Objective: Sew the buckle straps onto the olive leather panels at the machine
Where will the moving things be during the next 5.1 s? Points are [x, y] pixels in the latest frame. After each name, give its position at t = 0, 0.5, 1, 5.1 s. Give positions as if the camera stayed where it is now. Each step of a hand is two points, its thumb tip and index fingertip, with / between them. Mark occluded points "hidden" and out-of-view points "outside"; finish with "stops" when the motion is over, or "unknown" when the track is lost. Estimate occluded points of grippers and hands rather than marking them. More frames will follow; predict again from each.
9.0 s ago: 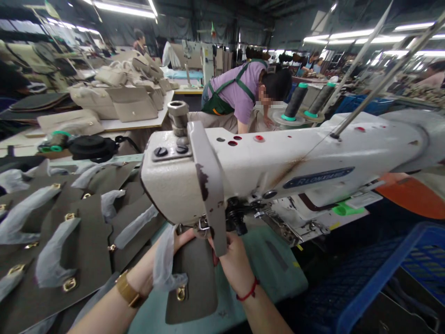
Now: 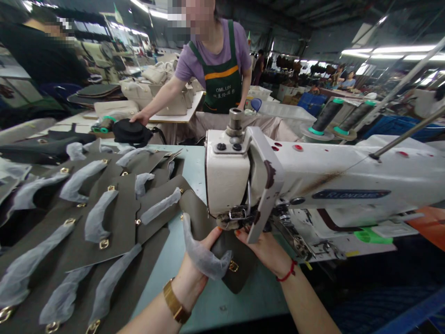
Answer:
olive leather panel with wrapped buckle strap: [211, 240] [211, 238] [207, 230] [204, 239]
small metal thread snips: hidden hidden [236, 243] [246, 271]
right hand: [236, 233]/[237, 241] [228, 235]/[224, 239] [222, 238]/[225, 249] [228, 270]/[224, 269]

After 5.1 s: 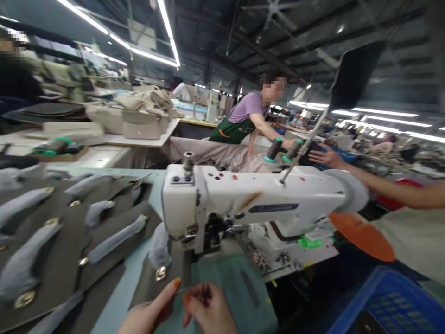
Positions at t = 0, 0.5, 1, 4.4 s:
olive leather panel with wrapped buckle strap: [164, 263] [164, 263] [164, 263] [143, 231]
small metal thread snips: [206, 294] [206, 281] [202, 282] [188, 265]
right hand: [186, 295]/[185, 298] [193, 276]/[185, 293] [187, 278]/[190, 296] [178, 254]/[170, 271]

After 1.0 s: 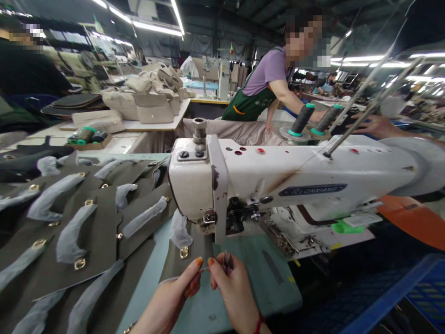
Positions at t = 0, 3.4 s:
olive leather panel with wrapped buckle strap: [184, 247] [165, 213]
small metal thread snips: [226, 263] [211, 245]
left hand: [198, 260]/[192, 287] [176, 241]/[183, 225]
right hand: [211, 258]/[215, 274] [200, 235]/[194, 249]

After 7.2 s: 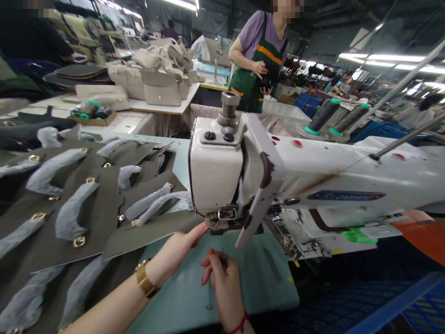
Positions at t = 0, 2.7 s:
olive leather panel with wrapped buckle strap: [154, 225] [177, 285]
small metal thread snips: [222, 262] [215, 244]
left hand: [207, 225]/[204, 241] [210, 222]/[210, 217]
right hand: [211, 248]/[201, 265] [206, 230]/[207, 249]

